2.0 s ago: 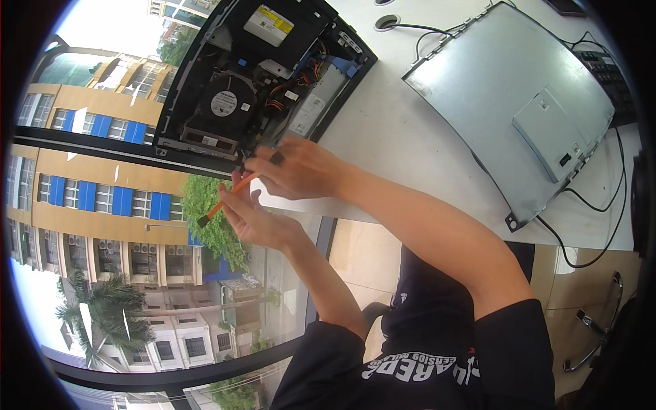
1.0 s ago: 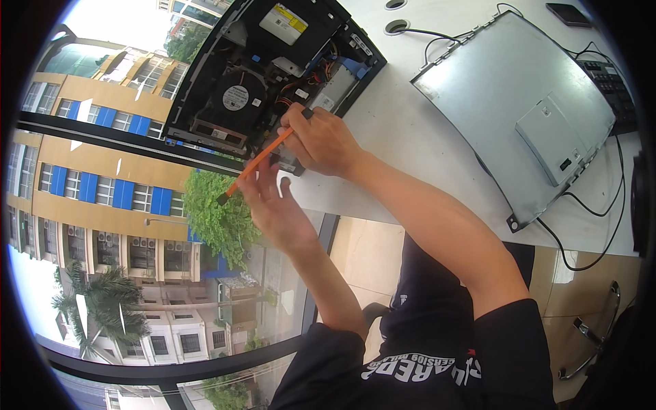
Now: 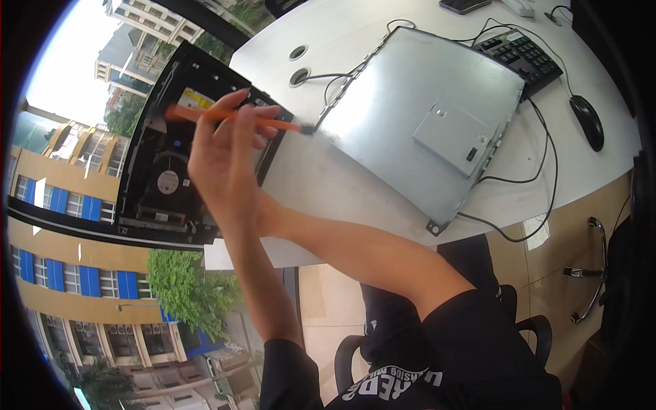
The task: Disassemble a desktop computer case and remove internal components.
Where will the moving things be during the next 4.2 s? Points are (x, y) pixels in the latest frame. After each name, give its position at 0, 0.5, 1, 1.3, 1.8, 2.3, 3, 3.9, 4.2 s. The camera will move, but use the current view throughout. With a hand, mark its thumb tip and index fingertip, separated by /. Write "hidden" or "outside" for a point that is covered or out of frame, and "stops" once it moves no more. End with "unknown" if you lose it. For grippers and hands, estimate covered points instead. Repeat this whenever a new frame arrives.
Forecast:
orange SATA cable: (244, 119) (372, 80) (373, 72) (376, 71) (377, 71) (378, 60) stops
slim optical drive: (203, 97) (203, 97) (203, 97) (203, 97) (203, 97) (203, 97) (203, 97) (200, 110) (199, 111)
left hand: (238, 105)/(243, 98) (338, 48)/(331, 49) (364, 82)/(364, 70) (363, 81)/(359, 67) (354, 89)/(350, 82) (316, 68)/(307, 59) (177, 146)/(175, 155) (180, 143)/(179, 154) (179, 143)/(180, 152)
right hand: (227, 226)/(221, 214) (220, 215)/(215, 201) (223, 222)/(218, 211) (226, 220)/(221, 210) (226, 221)/(222, 210) (229, 219)/(225, 213) (230, 205)/(232, 205) (233, 194)/(233, 167) (234, 191)/(233, 166)

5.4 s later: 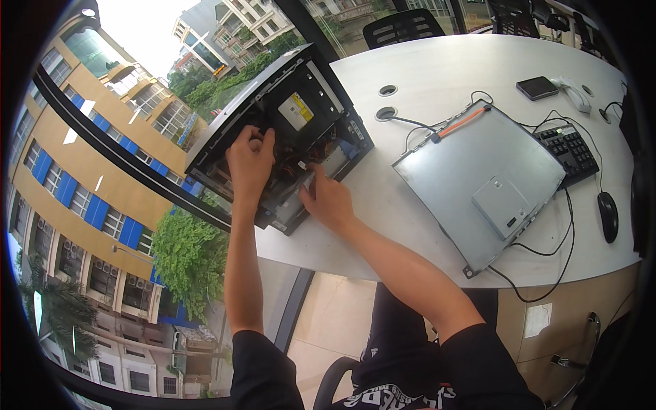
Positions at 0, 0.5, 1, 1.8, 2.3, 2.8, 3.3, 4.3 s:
slim optical drive: (301, 112) (301, 113) (300, 113) (362, 129) (474, 139) (498, 140) stops
left hand: (271, 131)/(265, 141) (270, 131)/(265, 141) (273, 133)/(270, 135) (302, 150)/(298, 153) (428, 140)/(424, 144) (459, 144)/(460, 152) (469, 154)/(471, 159) (472, 163)/(472, 157)
right hand: (304, 188)/(311, 166) (304, 189)/(312, 168) (303, 189)/(311, 167) (294, 191)/(300, 166) (291, 187)/(296, 178) (291, 192)/(297, 167) stops

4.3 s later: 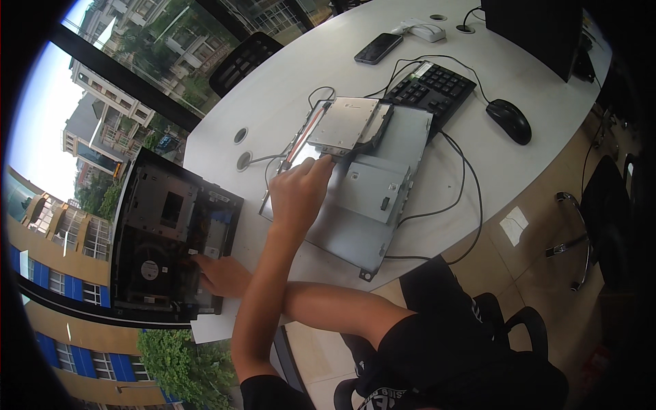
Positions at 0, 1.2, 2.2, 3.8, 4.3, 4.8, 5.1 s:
slim optical drive: (348, 125) (349, 123) (341, 127) (331, 126) stops
left hand: (328, 166)/(325, 162) (329, 162)/(338, 148) (318, 165)/(325, 154) (313, 167)/(318, 153) (322, 168)/(317, 154) (325, 162)/(296, 150) (326, 161)/(299, 148)

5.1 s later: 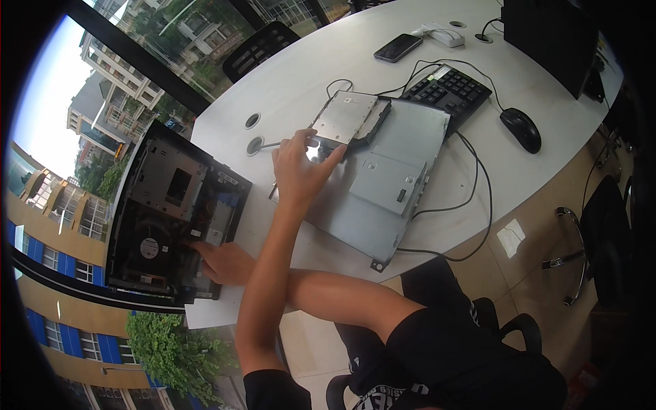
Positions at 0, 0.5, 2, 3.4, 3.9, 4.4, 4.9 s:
left hand: (341, 151)/(314, 137) (341, 147)/(314, 133) (174, 180)/(133, 156) (173, 180)/(144, 159) (171, 185)/(140, 162) (170, 186)/(139, 163) (171, 194)/(134, 168)
right hand: (206, 263)/(191, 238) (205, 266)/(190, 241) (209, 252)/(203, 232) (208, 252)/(202, 233) (208, 253)/(203, 234) (207, 250)/(202, 235) (200, 220)/(203, 219)

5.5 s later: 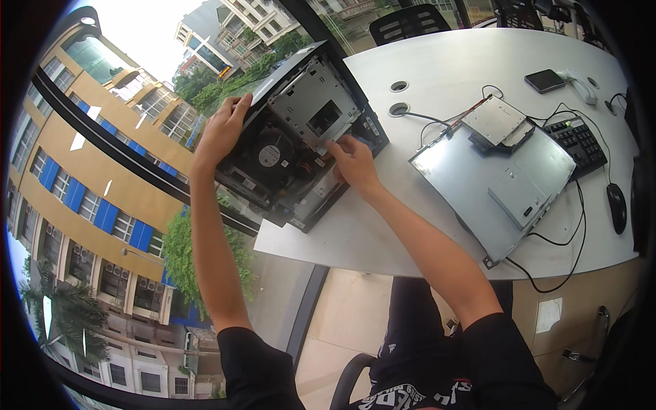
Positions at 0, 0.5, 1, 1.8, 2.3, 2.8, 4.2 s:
metal drive cage: (317, 106) (311, 109) (310, 116) (420, 145) (529, 130) (519, 134) (514, 138)
left hand: (244, 96)/(241, 101) (253, 92)/(245, 97) (252, 91)/(244, 95) (231, 91)/(234, 86) (246, 86)/(245, 88) (236, 96)/(240, 91) (220, 107)/(226, 90)
right hand: (327, 144)/(328, 148) (332, 137)/(335, 144) (335, 140)/(332, 151) (486, 206)/(463, 214) (566, 145)/(562, 155) (553, 148)/(549, 161) (556, 162)/(549, 151)

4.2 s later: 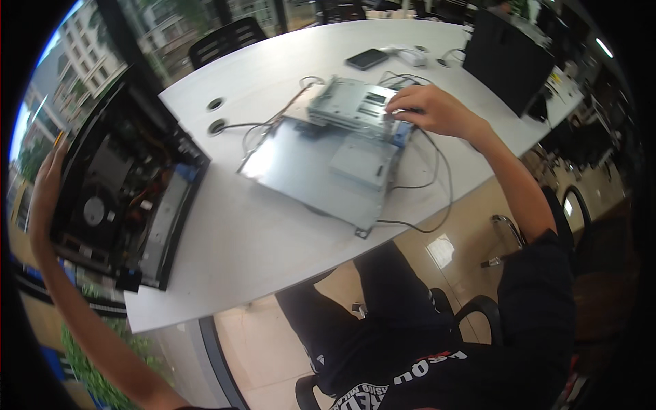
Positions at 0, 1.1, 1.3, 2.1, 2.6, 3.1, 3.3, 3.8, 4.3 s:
metal drive cage: (356, 107) (311, 114) stops
left hand: (59, 160)/(64, 138) (84, 126)/(81, 126) (84, 125)/(81, 125) (74, 129)/(78, 126) (71, 147)/(76, 124) (75, 137)/(75, 135) (77, 131)/(76, 137) (79, 128)/(81, 130) (79, 130)/(82, 126)
right hand: (405, 118)/(395, 111) (139, 111)/(127, 95) (131, 93)/(119, 67) (127, 91)/(126, 71) (127, 89)/(125, 70) (128, 82)/(126, 72) (129, 91)/(126, 75) (209, 188)/(176, 164) (213, 188)/(169, 166)

